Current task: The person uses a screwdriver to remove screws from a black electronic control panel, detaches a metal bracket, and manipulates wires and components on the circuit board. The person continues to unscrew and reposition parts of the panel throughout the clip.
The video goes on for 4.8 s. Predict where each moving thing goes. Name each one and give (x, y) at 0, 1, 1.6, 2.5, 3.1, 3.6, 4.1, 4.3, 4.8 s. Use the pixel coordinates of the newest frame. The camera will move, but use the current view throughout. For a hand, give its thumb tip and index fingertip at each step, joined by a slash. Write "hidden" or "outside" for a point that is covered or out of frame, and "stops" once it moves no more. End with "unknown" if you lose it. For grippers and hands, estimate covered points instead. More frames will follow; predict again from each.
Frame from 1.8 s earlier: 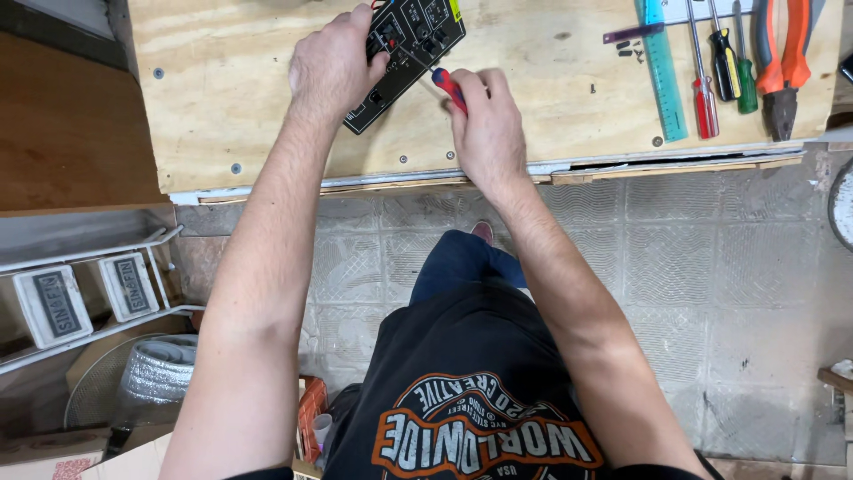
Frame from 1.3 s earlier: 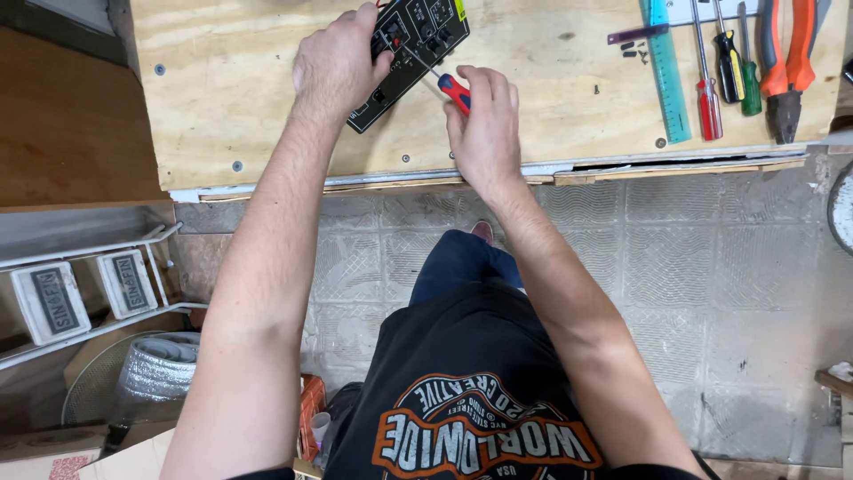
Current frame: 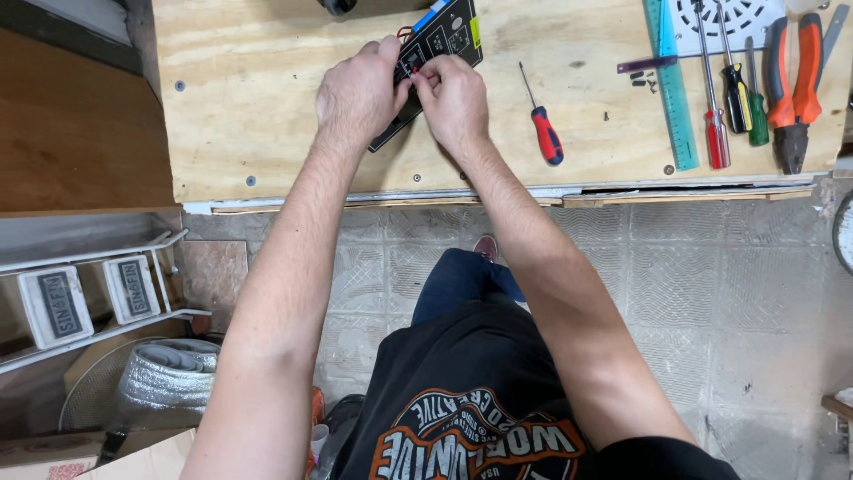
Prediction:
red and blue handled screwdriver: (540, 117) (540, 117) (540, 117) (540, 117) (540, 117) (540, 117) (540, 117) (607, 78) (566, 87)
right hand: (416, 75)/(421, 79) (420, 75)/(423, 81) (425, 77)/(425, 77) (431, 79)/(434, 83) (512, 92)/(509, 78) (482, 153)/(469, 135) (566, 106)/(565, 100) (612, 116)/(613, 111) (634, 99)/(634, 98)

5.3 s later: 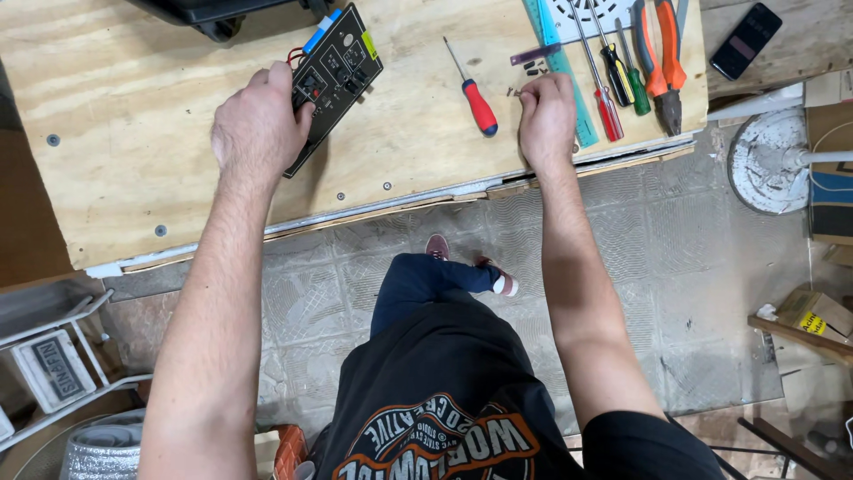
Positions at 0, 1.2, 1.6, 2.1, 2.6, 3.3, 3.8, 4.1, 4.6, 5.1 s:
black electronic control panel with blue battery: (325, 89) (323, 91) (325, 87) (325, 100) (342, 126) (357, 128) stops
left hand: (310, 108)/(281, 86) (307, 109)/(281, 83) (313, 108)/(287, 81) (311, 127)/(307, 118) (330, 140)/(324, 134) (352, 133)/(358, 99) (360, 132)/(358, 110) (360, 131)/(356, 109) (370, 136)/(368, 104) (377, 137)/(371, 133)
right hand: (530, 95)/(526, 93) (521, 95)/(519, 91) (397, 121)/(395, 114) (339, 98)/(344, 99) (378, 123)/(391, 111) (413, 118)/(420, 108) (364, 123)/(367, 119) (365, 122)/(371, 119) (374, 125)/(376, 119) (401, 154)/(405, 121)

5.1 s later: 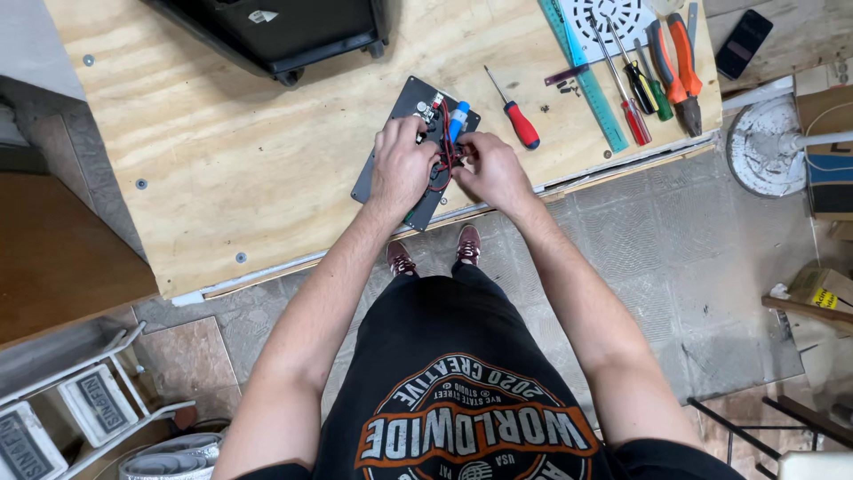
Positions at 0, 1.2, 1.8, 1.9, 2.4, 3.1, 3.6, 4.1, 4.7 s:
black electronic control panel with blue battery: (417, 152) (416, 145) (420, 148) (417, 149) (365, 163) (361, 165) (361, 165) (365, 164) (368, 140)
left hand: (436, 158)/(431, 155) (449, 176)/(434, 163) (409, 167)/(393, 153) (409, 166)/(399, 160) (350, 162)/(345, 157) (335, 197)/(296, 178) (333, 196)/(297, 178) (333, 184)/(300, 171) (336, 130)/(307, 157)
right hand: (457, 171)/(459, 142) (528, 80)/(532, 63) (464, 125)/(461, 83) (462, 122)/(454, 95) (423, 171)/(424, 152) (417, 169)/(433, 137) (419, 168)/(435, 136) (423, 160)/(428, 140) (414, 84)/(432, 114)

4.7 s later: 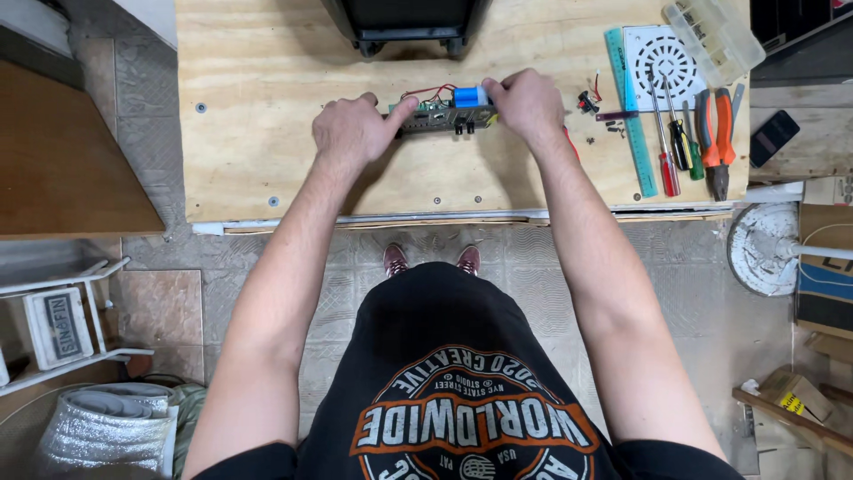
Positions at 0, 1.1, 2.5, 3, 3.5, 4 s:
red and blue handled screwdriver: (565, 131) (564, 131) (494, 151) (497, 151) (492, 148) (496, 156)
left hand: (412, 96)/(371, 118) (465, 122)/(466, 93) (472, 107)/(460, 83) (471, 111)/(456, 87) stops
right hand: (487, 79)/(496, 111) (550, 153)/(576, 140) (494, 161)/(488, 159) (491, 164)/(511, 145) (487, 157)/(505, 141) (501, 159)/(490, 159)

